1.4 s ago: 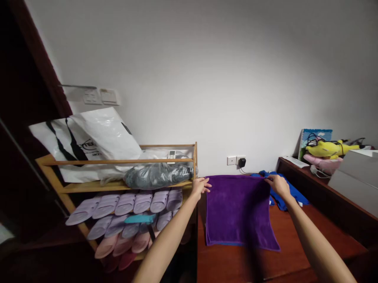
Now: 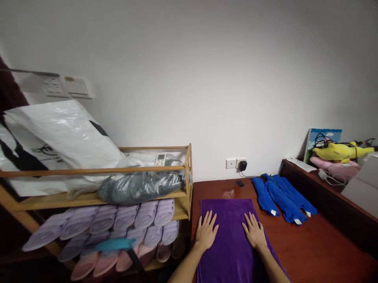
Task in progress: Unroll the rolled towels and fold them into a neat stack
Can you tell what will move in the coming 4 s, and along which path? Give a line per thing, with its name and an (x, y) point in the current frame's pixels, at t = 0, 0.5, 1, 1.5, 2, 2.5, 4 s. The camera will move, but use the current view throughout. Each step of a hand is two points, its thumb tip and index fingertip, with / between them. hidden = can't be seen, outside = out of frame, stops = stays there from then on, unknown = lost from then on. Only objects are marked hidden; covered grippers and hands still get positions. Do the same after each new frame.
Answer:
purple towel: (230, 239) (234, 246) (233, 242) (226, 216) (222, 205) (222, 204) (220, 211)
royal blue towel: (265, 197) (265, 197) (265, 197) (265, 197) (265, 197) (265, 197) (274, 259)
lighter blue folded towel: hidden hidden hidden (225, 248) (220, 232) (220, 230) hidden
left hand: (217, 224)/(217, 213) (218, 277)/(217, 253) (214, 279)/(217, 256) (212, 241)/(211, 226) (210, 226)/(208, 214) (208, 226)/(211, 214) (233, 260)/(237, 243)
right hand: (244, 224)/(246, 214) (252, 265)/(253, 248) unknown

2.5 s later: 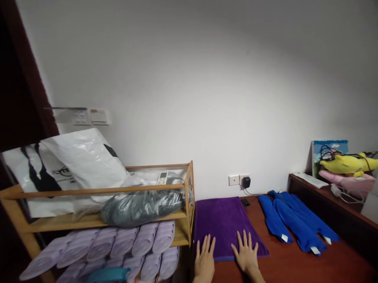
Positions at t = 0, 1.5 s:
purple towel: (226, 226) (222, 234)
royal blue towel: (274, 219) outside
left hand: (211, 254)/(214, 239) outside/(242, 276)
right hand: (232, 245)/(238, 232) (268, 279)/(268, 266)

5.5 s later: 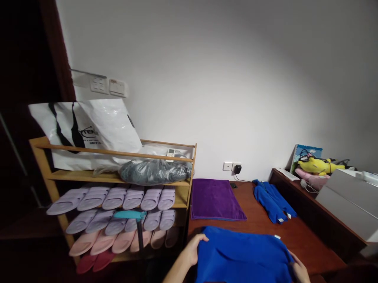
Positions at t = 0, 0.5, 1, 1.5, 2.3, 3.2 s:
royal blue towel: (243, 257) (229, 266) (234, 268) (232, 271) (238, 262) (237, 235)
left hand: (209, 240)/(209, 240) (176, 237)/(172, 240) (194, 242)/(191, 236) (184, 243)/(182, 238) (181, 220)/(179, 223) (188, 204)/(185, 208)
right hand: (288, 263)/(283, 254) (281, 258)/(281, 251) (268, 243)/(266, 237) (276, 242)/(277, 242) (292, 231)/(296, 237) (275, 207)/(278, 209)

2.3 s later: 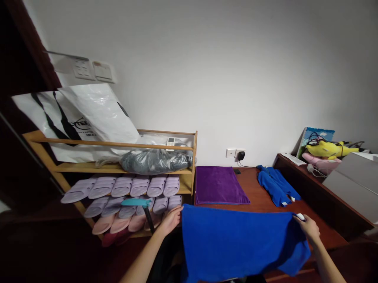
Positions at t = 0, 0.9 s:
royal blue towel: (241, 242) (239, 218)
left hand: (185, 207)/(182, 208) (191, 191)/(188, 195)
right hand: (295, 214)/(298, 219) (278, 192)/(281, 193)

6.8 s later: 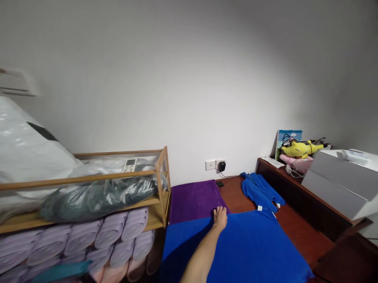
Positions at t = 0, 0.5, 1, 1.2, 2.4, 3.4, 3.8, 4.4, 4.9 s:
royal blue towel: (233, 248) (233, 248) (233, 274) (269, 244) (234, 228) (207, 261) outside outside (209, 253)
left hand: (230, 216)/(227, 211) (231, 214)/(228, 210) (231, 193)/(229, 191) (227, 179)/(225, 178) (198, 180)/(196, 179) (142, 211)/(129, 228) outside (180, 231)/(176, 237) (181, 218)/(178, 219)

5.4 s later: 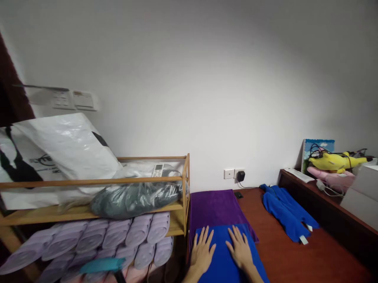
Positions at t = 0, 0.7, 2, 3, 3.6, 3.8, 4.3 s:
purple towel: (217, 209) (221, 225) outside stops
royal blue towel: (223, 255) outside outside outside (230, 277) (226, 262) (226, 259)
left hand: (215, 245)/(214, 229) (212, 272)/(210, 250) outside (193, 237)/(183, 248) (200, 208)/(201, 213) (201, 208)/(201, 211) (217, 234)/(217, 222)
right hand: (228, 241)/(229, 229) (247, 270)/(252, 251) outside (292, 242)/(289, 238) (261, 214)/(261, 214) (257, 212)/(256, 213) (224, 234)/(228, 223)

